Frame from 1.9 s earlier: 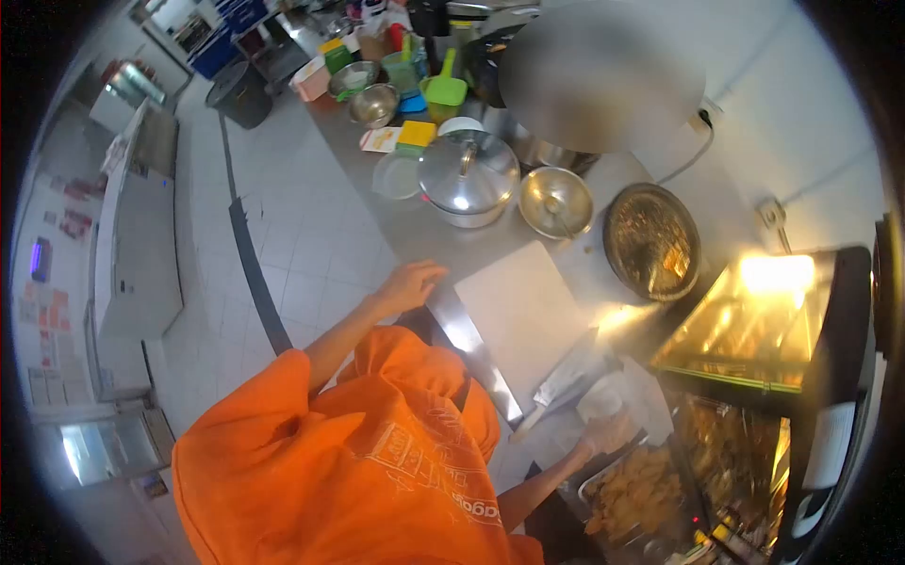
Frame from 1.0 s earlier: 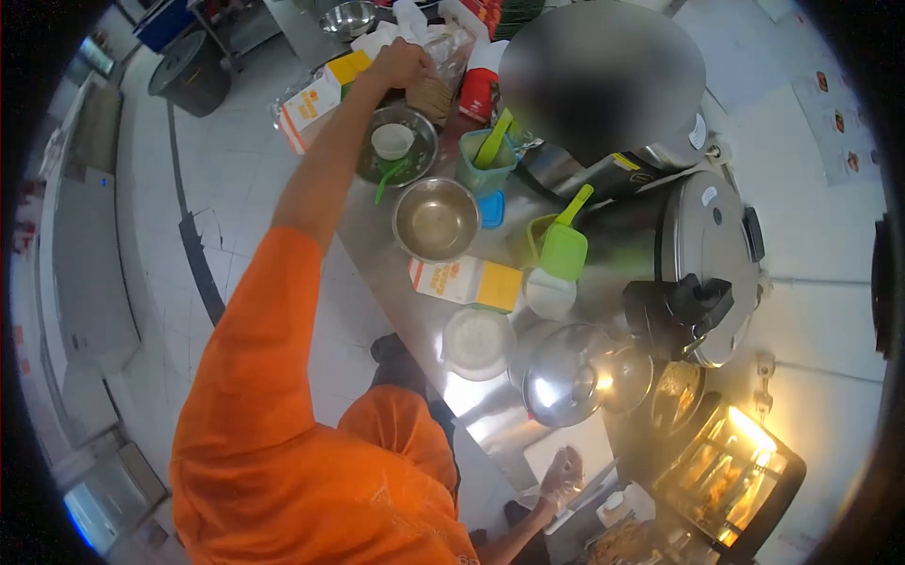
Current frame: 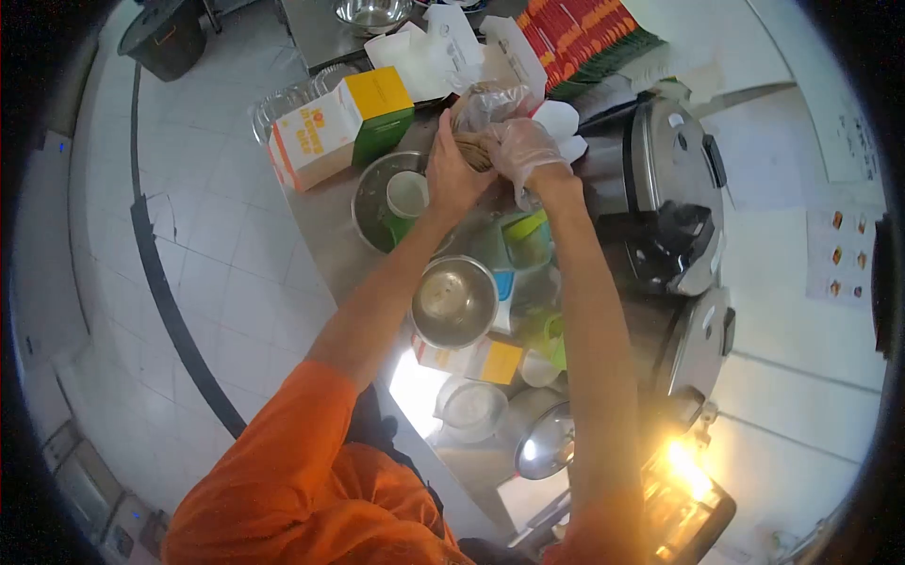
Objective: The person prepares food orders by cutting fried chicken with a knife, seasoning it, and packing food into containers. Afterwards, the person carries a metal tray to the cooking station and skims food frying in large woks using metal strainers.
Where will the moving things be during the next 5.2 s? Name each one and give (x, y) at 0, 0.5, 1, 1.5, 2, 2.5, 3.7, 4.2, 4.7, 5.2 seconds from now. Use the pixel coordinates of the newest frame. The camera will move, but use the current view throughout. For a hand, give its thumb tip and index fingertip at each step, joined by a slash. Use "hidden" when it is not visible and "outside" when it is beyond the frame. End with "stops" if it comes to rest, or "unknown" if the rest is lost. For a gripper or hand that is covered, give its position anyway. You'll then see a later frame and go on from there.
brown paper food box: hidden (489, 129) (492, 129) (315, 223) (445, 450) (587, 500) (601, 482) stops
stack of brown paper boxes in a plastic sleeve: (484, 127) (495, 108) (513, 88) (480, 127) (607, 310) hidden hidden hidden hidden hidden
piece of fried chicken: hidden hidden hidden hidden hidden hidden outside (560, 514) stops
left hand: (505, 167)/(445, 110) (494, 166)/(440, 108) (510, 166)/(453, 79) (348, 280)/(252, 238) (435, 481)/(432, 445) (575, 522)/(595, 508) (476, 520)/(487, 510) (518, 523)/(529, 516) (520, 519)/(523, 511) (536, 498)/(533, 494)
right hand: (485, 141)/(494, 141) (519, 114)/(516, 110) (534, 116)/(533, 111) (518, 127)/(517, 123) (541, 467)/(554, 451) (554, 553)/(555, 551) outside (551, 518)/(563, 512) (528, 526)/(535, 518) (527, 540)/(534, 533)

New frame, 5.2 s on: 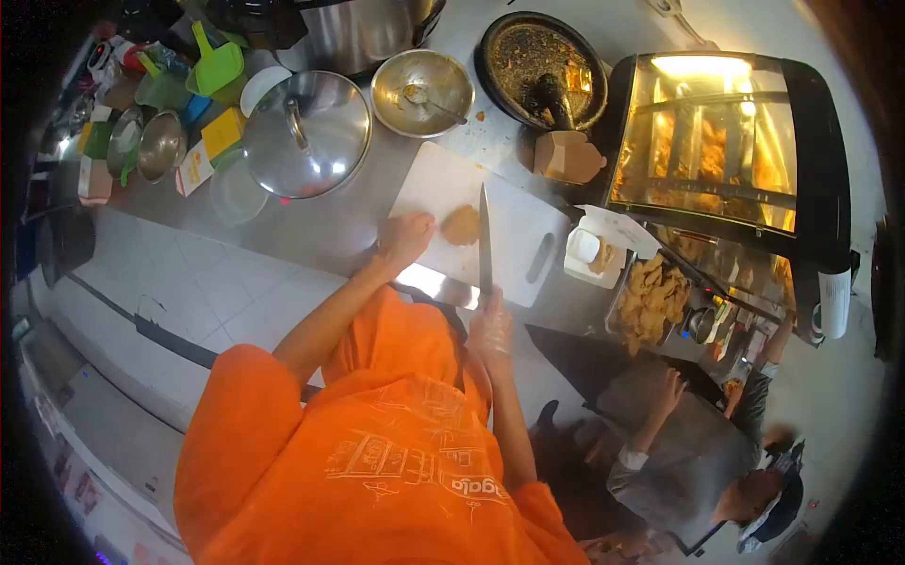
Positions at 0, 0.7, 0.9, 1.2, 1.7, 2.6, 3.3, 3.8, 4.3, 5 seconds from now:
white-handled kitchen knife: (486, 261) (457, 255) (447, 244) (438, 250) (448, 255) (495, 228) (475, 254) (460, 252) (468, 241) (475, 244)
left hand: (436, 228)/(429, 226) (510, 193)/(504, 188) (509, 204)/(495, 201) (505, 200)/(489, 200) (507, 189)/(492, 202) (478, 140)/(480, 159) (460, 228)/(459, 187) (506, 181)/(498, 183) (518, 159)/(509, 167) (534, 187)/(515, 193)
right hand: (482, 304)/(490, 288) (439, 301)/(461, 272) (425, 304)/(445, 276) (425, 282)/(438, 278) (439, 290)/(449, 283) (483, 261)/(491, 254) (480, 303)/(489, 284) (452, 302)/(467, 277) (467, 279)/(473, 277) (471, 271)/(480, 262)

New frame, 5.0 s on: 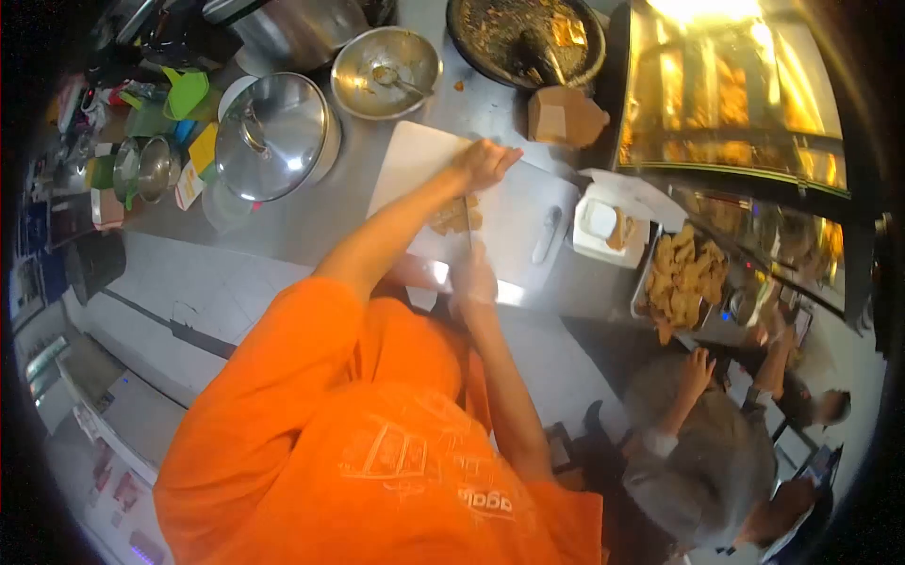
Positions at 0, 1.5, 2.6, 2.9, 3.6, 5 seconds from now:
piece of fried chicken: (455, 215) (549, 123) hidden hidden hidden hidden
white-handled kitchen knife: (470, 226) (531, 236) stops
lime-green seasoning container: (185, 102) (185, 102) (185, 102) (185, 102) (185, 102) (133, 144)
green-handled measuring spoon: (172, 76) (172, 76) (172, 76) (172, 76) (172, 76) (141, 165)
left hand: (521, 155)/(504, 164) (293, 317)/(303, 320) (315, 330)/(321, 328) (287, 312)/(289, 310) (200, 110)/(165, 88) (155, 148)/(108, 126)
right hand: (463, 257)/(474, 245) (561, 101)/(555, 101) (607, 149)/(597, 151) (570, 117)/(573, 104) (161, 125)/(158, 115) (137, 184)/(115, 160)

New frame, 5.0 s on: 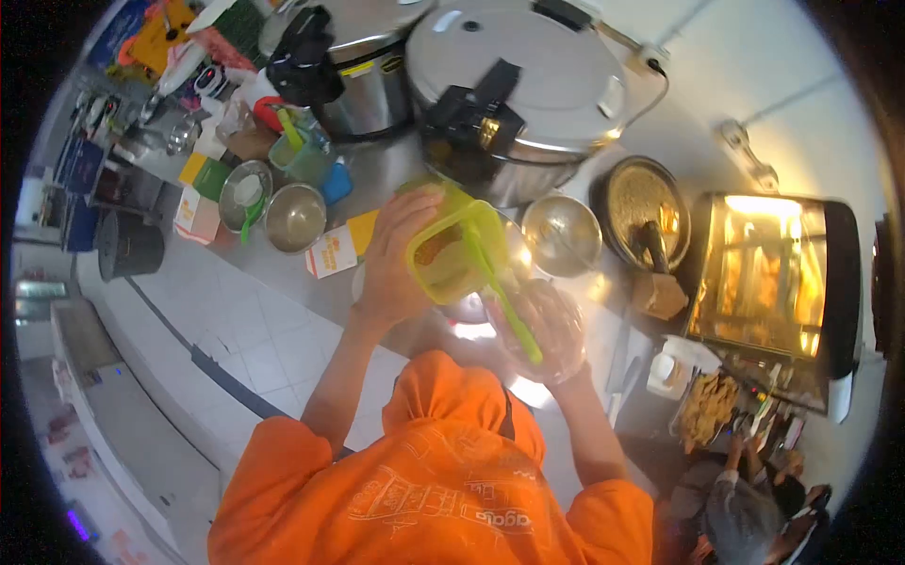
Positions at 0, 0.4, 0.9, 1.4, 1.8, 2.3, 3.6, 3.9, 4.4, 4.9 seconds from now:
lime-green seasoning container: (455, 251) (624, 316) (688, 307) (658, 302) (652, 303) (590, 289) (369, 166) stops
green plastic lid: hidden (418, 199) (418, 199) (418, 199) (418, 199) (418, 199) (394, 186) (374, 153) (370, 164) (370, 164)
green-handled measuring spoon: (502, 297) (642, 335) (710, 338) (688, 330) (690, 337) (646, 339) (486, 212) (415, 169) (400, 174) (400, 174)
left hand: (466, 265)/(437, 211) (626, 333)/(649, 296) (695, 330)/(705, 295) (669, 321)/(672, 289) (661, 329)/(666, 294) (603, 315)/(583, 273) (393, 199)/(372, 155) (381, 164)/(338, 131) (385, 196)/(321, 165) (479, 314)/(452, 287)
right hand: (492, 312)/(496, 284) (665, 333)/(649, 336) (731, 348)/(720, 350) (693, 336)/(688, 334) (690, 349)/(692, 350) (654, 363)/(652, 362) (495, 234)/(496, 227) (418, 189)/(420, 184) (437, 233)/(444, 216) (644, 302)/(641, 309)

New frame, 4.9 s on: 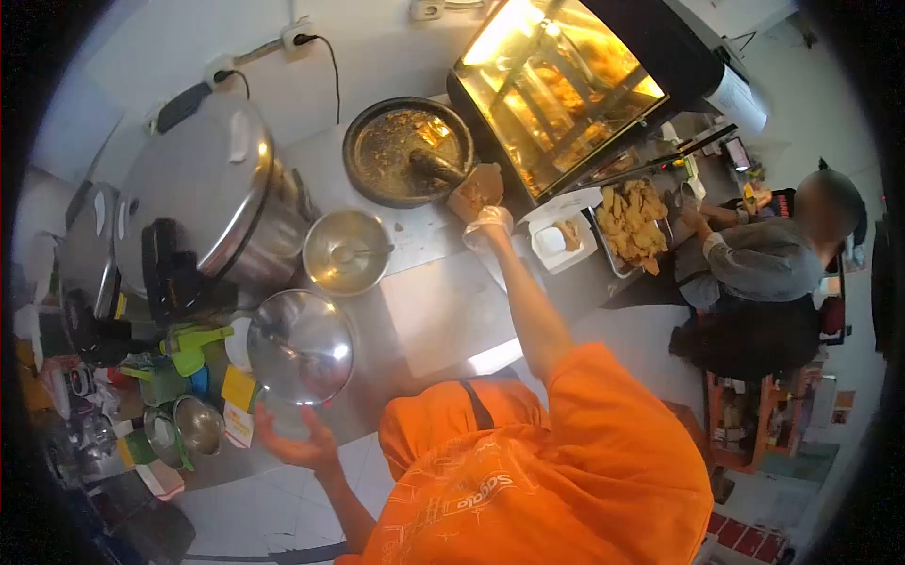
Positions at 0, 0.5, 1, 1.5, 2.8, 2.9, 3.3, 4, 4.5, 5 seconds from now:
brown paper food box: (477, 191) (580, 235) (685, 274) (670, 189) stops
left hand: (299, 403)/(258, 410) (536, 286)/(527, 279) (547, 229)/(537, 235) (536, 223)/(529, 231) (537, 235)/(533, 239) (542, 238)/(535, 244) (545, 239)/(542, 240) (539, 244)/(535, 258) (553, 247)/(550, 258) (559, 253)/(555, 251)
right hand: (476, 215)/(481, 221) (585, 264)/(583, 271) (688, 291)/(679, 293) (664, 212)/(665, 213) (556, 263)/(559, 262) (555, 262)/(558, 263) (556, 260)/(556, 263) (567, 271)/(565, 270) (566, 274)/(566, 273) (654, 193)/(653, 186)

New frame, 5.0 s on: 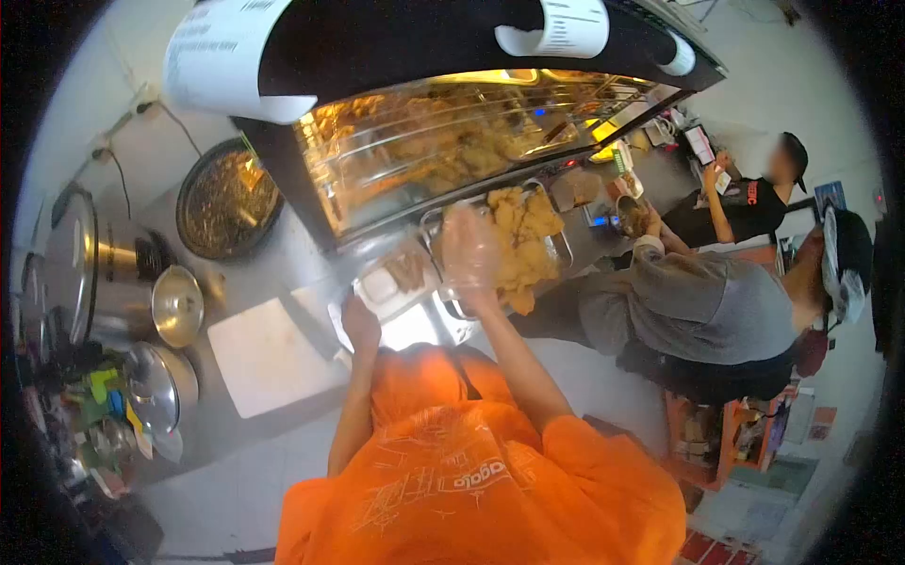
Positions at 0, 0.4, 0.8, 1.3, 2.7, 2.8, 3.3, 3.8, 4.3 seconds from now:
white takeaway box with food: (393, 278) (389, 280) (374, 296) (482, 256) (538, 196) stops
metal tray of fried chicken: (506, 247) (506, 247) (490, 244) (502, 268) (455, 269) stops
white paper order receipt: (226, 59) (226, 59) (226, 59) (226, 59) (226, 59) (226, 59) (490, 181) hidden hidden
left hand: (362, 301)/(364, 297) (355, 298)/(348, 286) (343, 327)/(330, 310) (470, 242)/(454, 238) (234, 268)/(216, 233) (144, 227)/(145, 188) (468, 206)/(457, 212) (524, 200)/(516, 186) (537, 206)/(536, 202)
right hand: (453, 221)/(460, 209) (538, 215)/(537, 217) (561, 235)/(560, 241) (549, 259)/(551, 247) (490, 293)/(479, 282) (497, 270)/(491, 252) (562, 231)/(563, 219) (573, 274)/(573, 269) (584, 294)/(582, 289)

